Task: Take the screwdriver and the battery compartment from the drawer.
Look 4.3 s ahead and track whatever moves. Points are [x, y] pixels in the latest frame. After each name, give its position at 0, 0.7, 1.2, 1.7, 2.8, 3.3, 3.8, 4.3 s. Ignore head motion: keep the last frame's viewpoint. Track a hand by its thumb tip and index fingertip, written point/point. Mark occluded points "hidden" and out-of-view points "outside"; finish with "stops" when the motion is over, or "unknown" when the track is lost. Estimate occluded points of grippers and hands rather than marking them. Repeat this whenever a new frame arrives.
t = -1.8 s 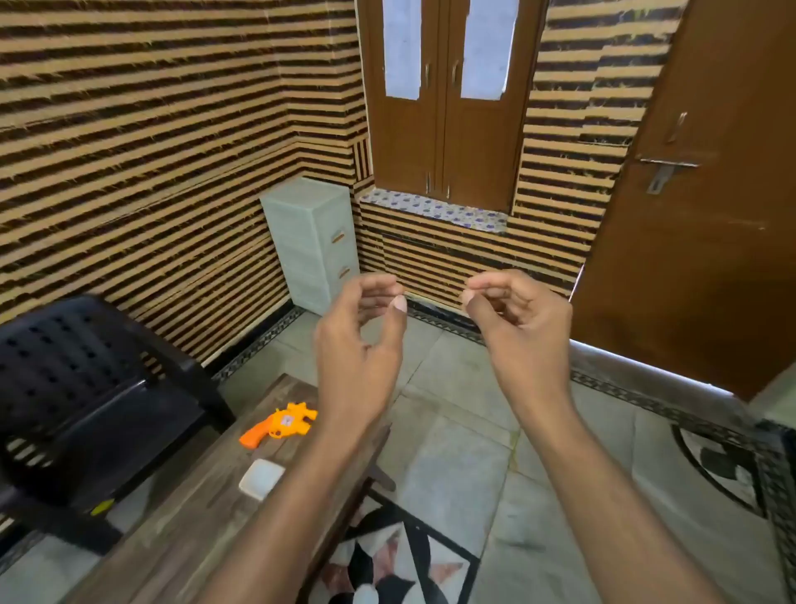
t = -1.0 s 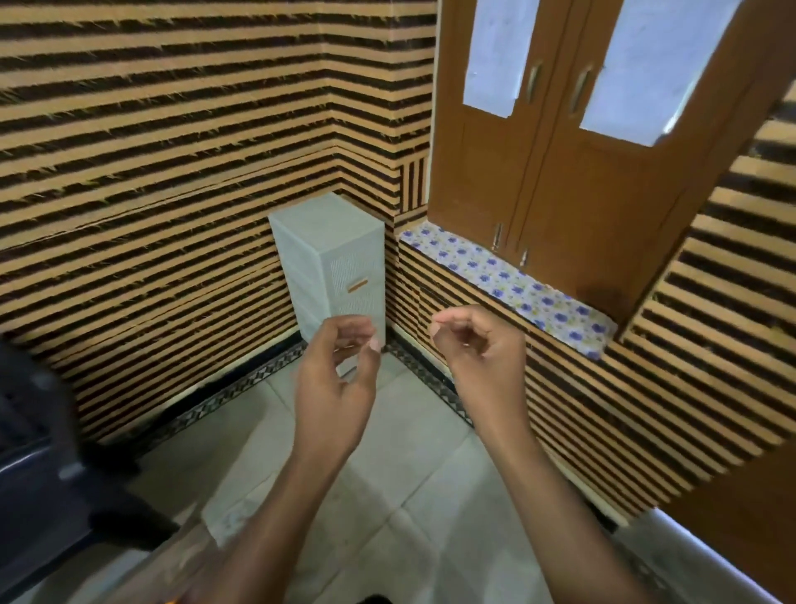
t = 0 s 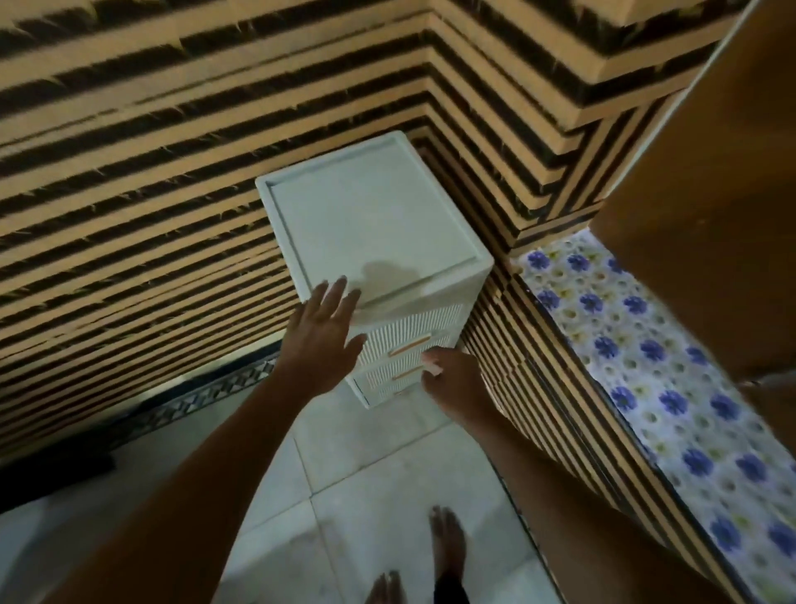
yellow screwdriver: hidden hidden hidden [385, 348] hidden [397, 353] [438, 386] [360, 274]
blue-lidded battery box: hidden hidden hidden hidden hidden [442, 335] [486, 358] [433, 258]
ribbed white drawer flap with orange handle: [408, 328] [421, 343] [437, 351] [407, 315] stops
left hand: [368, 331]/[354, 283] [369, 321]/[358, 282] [366, 325]/[364, 285] [362, 322]/[363, 285] [375, 436]/[366, 426] [406, 406]/[401, 386] [439, 400]/[440, 398] [368, 293]/[365, 301]
right hand: [430, 372]/[421, 365] [425, 369]/[426, 382] [470, 390]/[447, 389] [419, 336]/[425, 320] [437, 302]/[445, 308] [448, 343]/[447, 352] [498, 374]/[495, 385] [443, 273]/[444, 282]

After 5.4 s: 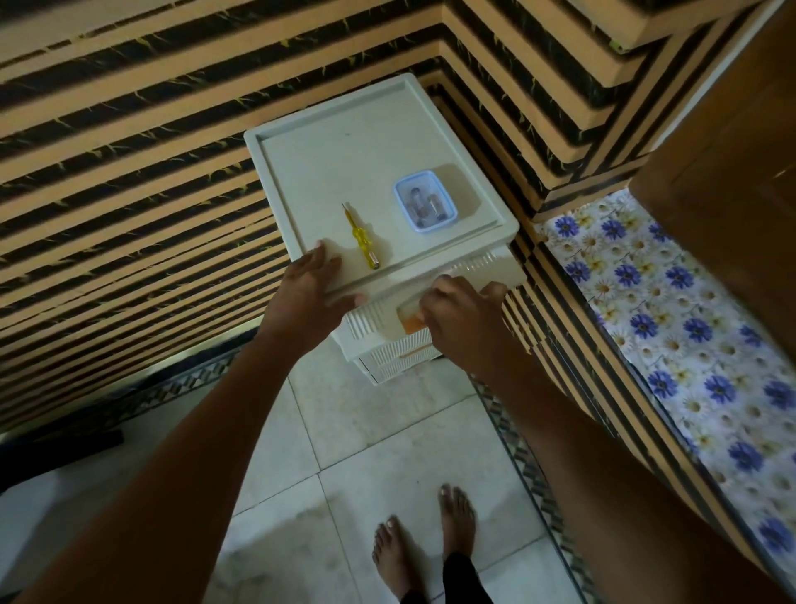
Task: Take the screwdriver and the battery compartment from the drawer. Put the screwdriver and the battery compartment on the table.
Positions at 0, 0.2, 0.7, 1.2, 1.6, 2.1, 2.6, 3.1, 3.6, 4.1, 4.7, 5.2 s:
yellow screwdriver: [361, 237] [361, 237] [361, 237] [361, 237] [361, 237] [361, 237] [353, 229] [303, 284] outside hidden hidden hidden
blue-lidded battery box: [425, 201] [425, 201] [425, 201] [425, 201] [425, 201] [425, 201] [424, 201] [379, 247] outside outside hidden hidden
ribbed white drawer flap with orange handle: [420, 303] [442, 332] [422, 309] [420, 302] [423, 303] [408, 320] stops
left hand: [361, 304]/[335, 259] [361, 305]/[331, 262] [365, 304]/[337, 259] [363, 301]/[336, 254] [363, 301]/[335, 257] [356, 259]/[335, 250] [360, 246]/[350, 248] [315, 295]/[316, 298] outside unknown
right hand: [433, 313]/[435, 318] [450, 366]/[462, 374] [426, 383]/[432, 348] [360, 325]/[442, 307] [378, 326]/[435, 300] [445, 256]/[453, 244] [438, 200]/[449, 221] [404, 255]/[415, 264] outside outside unknown

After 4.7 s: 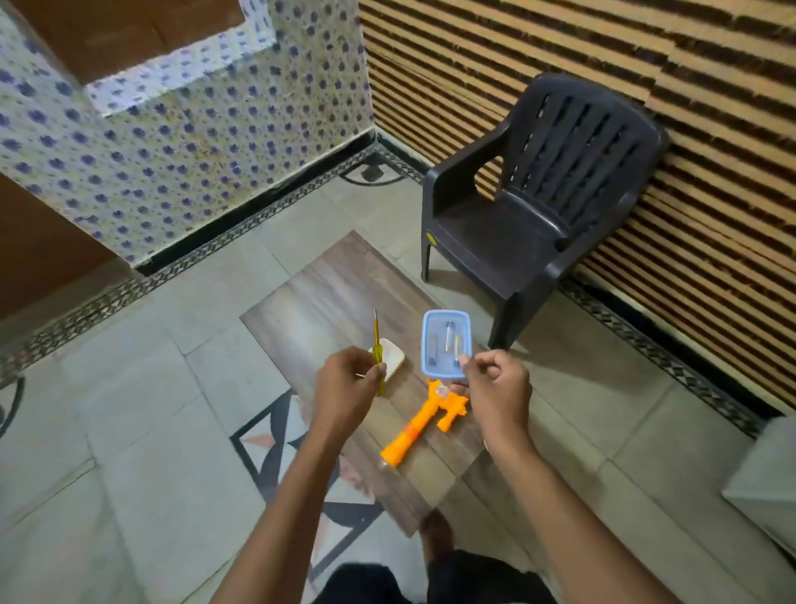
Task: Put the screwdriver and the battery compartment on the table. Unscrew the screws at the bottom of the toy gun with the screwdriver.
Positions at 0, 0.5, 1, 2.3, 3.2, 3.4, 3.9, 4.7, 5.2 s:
yellow screwdriver: [377, 351] [310, 298] [312, 304] [329, 317] stops
blue-lidded battery box: [445, 344] [361, 315] [338, 327] [348, 330] stops
left hand: [385, 365]/[381, 367] [306, 306]/[302, 309] [307, 308]/[302, 311] [308, 306]/[307, 306] [505, 595]/[508, 590] [605, 565]/[607, 564] [788, 375]/[792, 374] [642, 191]/[641, 189] [494, 184]/[492, 183]
right hand: [465, 360]/[468, 369] [364, 330]/[360, 336] [337, 339]/[337, 341] [318, 339]/[316, 329] outside outside outside [679, 156]/[684, 148] [503, 150]/[503, 142]

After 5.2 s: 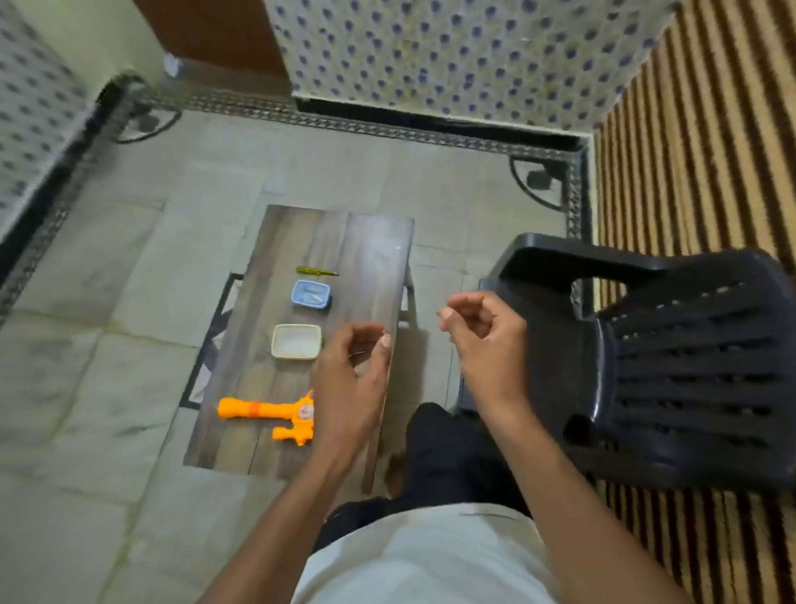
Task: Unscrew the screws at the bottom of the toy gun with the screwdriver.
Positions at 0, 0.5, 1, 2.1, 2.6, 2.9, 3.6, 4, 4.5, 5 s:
yellow screwdriver: [315, 270] [315, 270] [315, 270] [315, 270] [315, 270] [312, 270] [302, 302] [297, 342] [308, 343] [312, 350]
orange toy gun: [298, 412] [298, 412] [298, 412] [298, 412] [298, 412] [301, 412] [292, 406] [282, 404] stops
left hand: [381, 335]/[382, 332] [285, 238]/[283, 229] [266, 282]/[262, 278] [285, 309]/[281, 310] [331, 365]/[324, 368] [325, 385]/[319, 417] [319, 378]/[311, 406] [309, 384]/[298, 396] [312, 379]/[297, 387] [313, 377]/[298, 389]
right hand: [446, 311]/[447, 306] [312, 195]/[308, 188] [272, 232]/[268, 230] [295, 276]/[293, 274] [331, 271]/[326, 270] [327, 271]/[323, 268] [320, 301]/[313, 302] [314, 343]/[301, 341] [320, 351]/[296, 322] [322, 354]/[299, 338]

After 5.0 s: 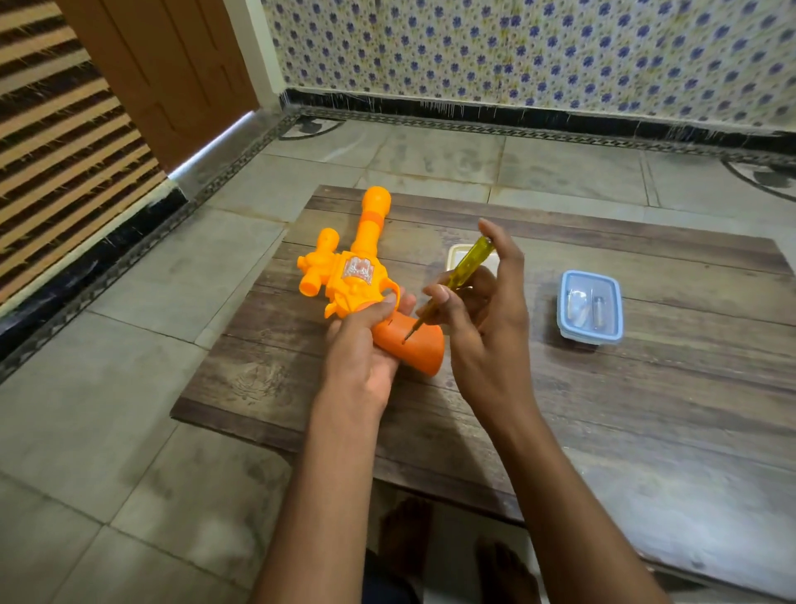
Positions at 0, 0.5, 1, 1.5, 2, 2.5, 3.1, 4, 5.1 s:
yellow screwdriver: [454, 281] [446, 279] [430, 287] [421, 291] [424, 291] [416, 294] [430, 295] [436, 288] [436, 284]
left hand: [400, 300]/[385, 286] [403, 297]/[395, 285] [397, 297]/[382, 283] [390, 296]/[365, 292] [390, 293]/[375, 282] [392, 303]/[372, 284] [403, 290]/[382, 276] stops
right hand: [442, 291]/[479, 226] [443, 285]/[463, 228] [419, 285]/[433, 245] [429, 295]/[414, 248] [416, 279]/[415, 253] [409, 293]/[396, 250] [421, 267]/[421, 231] [441, 271]/[438, 237] [456, 267]/[452, 222]

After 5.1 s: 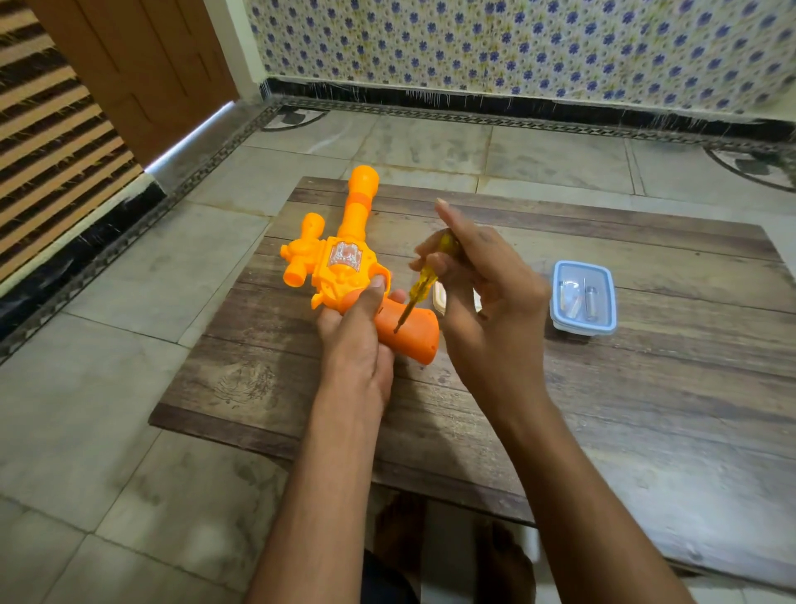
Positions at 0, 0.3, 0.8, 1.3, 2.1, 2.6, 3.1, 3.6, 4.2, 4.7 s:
right hand: [447, 259]/[442, 211] [422, 256]/[430, 216] [437, 252]/[446, 207] [446, 259]/[444, 211] [446, 253]/[448, 211] [442, 266]/[446, 204] [432, 261]/[436, 214] [435, 252]/[435, 220] [430, 259]/[448, 196] [443, 264]/[450, 207]

